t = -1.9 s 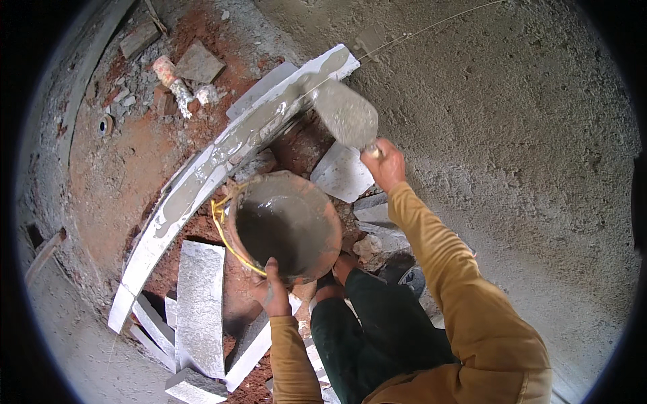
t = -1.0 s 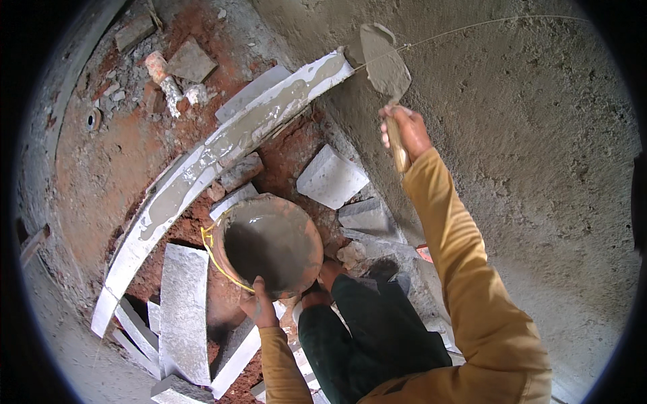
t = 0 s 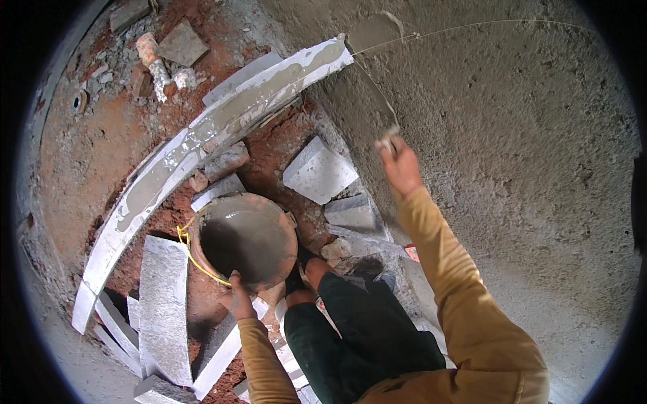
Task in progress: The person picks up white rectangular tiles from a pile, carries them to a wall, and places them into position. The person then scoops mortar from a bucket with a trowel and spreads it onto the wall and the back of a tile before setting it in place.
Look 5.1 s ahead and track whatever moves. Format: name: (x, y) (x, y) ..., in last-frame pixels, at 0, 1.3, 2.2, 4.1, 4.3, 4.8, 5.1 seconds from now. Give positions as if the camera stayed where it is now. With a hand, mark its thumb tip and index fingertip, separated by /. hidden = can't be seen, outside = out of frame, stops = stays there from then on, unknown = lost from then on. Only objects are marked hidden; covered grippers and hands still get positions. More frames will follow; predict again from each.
mason's trowel with wooden handle: (372, 106) (375, 202) (264, 224) (236, 331) (261, 314) (249, 322) (242, 318)
orange mortar bucket with yellow handle: (243, 242) (219, 246) (217, 298) (220, 303) stops
shorter white rectangular block: (162, 392) (162, 392) (162, 392) (161, 396) outside (233, 380) (234, 376)
left hand: (234, 273)/(235, 274) (231, 270)/(234, 272) (230, 310)/(236, 309) outside outside (216, 403)/(213, 400) (202, 385)/(193, 383)
right hand: (380, 141)/(386, 137) (390, 226)/(393, 229) (299, 243)/(303, 240) (280, 354)/(291, 341) (297, 338)/(309, 322) (280, 347)/(289, 332) (275, 345)/(284, 333)

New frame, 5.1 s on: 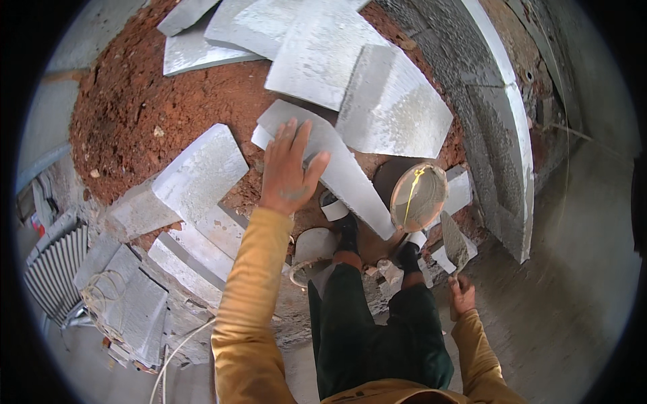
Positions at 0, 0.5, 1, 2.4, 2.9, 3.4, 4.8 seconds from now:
mason's trowel with wooden handle: (456, 245) (444, 222) (439, 208) (474, 243) (491, 270) (417, 176) (462, 302)
long white rectangular block: (331, 168) (303, 175) (322, 242) (376, 238) (377, 236) (374, 285) (418, 254)
left hand: (321, 157)/(306, 127) (244, 98)/(251, 98) (278, 251)/(257, 215) (392, 263)/(391, 240) (391, 261)/(387, 239) (408, 310)/(364, 296) (405, 286)/(388, 269)
right hand: (451, 281)/(453, 283) (445, 253)/(447, 252) (443, 237)/(445, 235) (506, 261)/(509, 250) (525, 278)/(527, 267) (423, 194)/(427, 189) (479, 332)/(483, 319)

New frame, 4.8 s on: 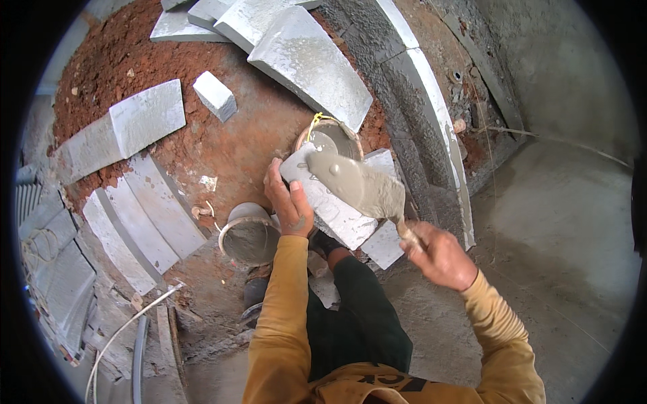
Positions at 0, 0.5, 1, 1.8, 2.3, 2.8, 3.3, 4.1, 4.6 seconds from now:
mason's trowel with wooden handle: (364, 188) (383, 224) (340, 164) (363, 190) (381, 233) (359, 174) (338, 170) stops
long white rectangular block: (328, 199) (326, 198) (327, 205) (316, 195) (313, 186) (299, 189) (296, 181) (323, 239) (347, 246)
left hand: (295, 183)/(276, 161) (297, 180)/(278, 158) (292, 181)/(275, 159) (283, 179)/(265, 154) (272, 168)/(255, 145) (255, 164)/(238, 144) (253, 145)/(238, 128) (269, 217)/(276, 168) (310, 228)/(316, 197)
right hand: (408, 247)/(408, 232) (420, 290)/(426, 269) (399, 171)/(405, 182) (417, 182)/(422, 191) (434, 238)/(435, 231) (382, 189)/(390, 189) (358, 218)/(365, 188) (353, 236)/(351, 226) (354, 271)/(360, 260)

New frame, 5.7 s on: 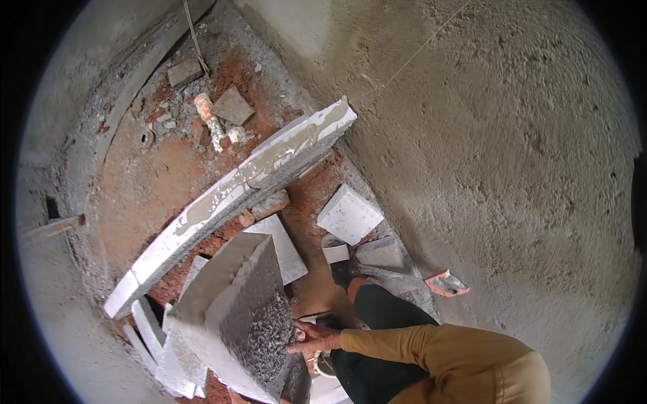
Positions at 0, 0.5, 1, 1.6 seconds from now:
long white rectangular block: (238, 315) (96, 203) (187, 88) (272, 122)
right hand: (286, 353)/(277, 327) (202, 305)/(199, 268) (333, 333)/(339, 313) (311, 340)/(325, 326)

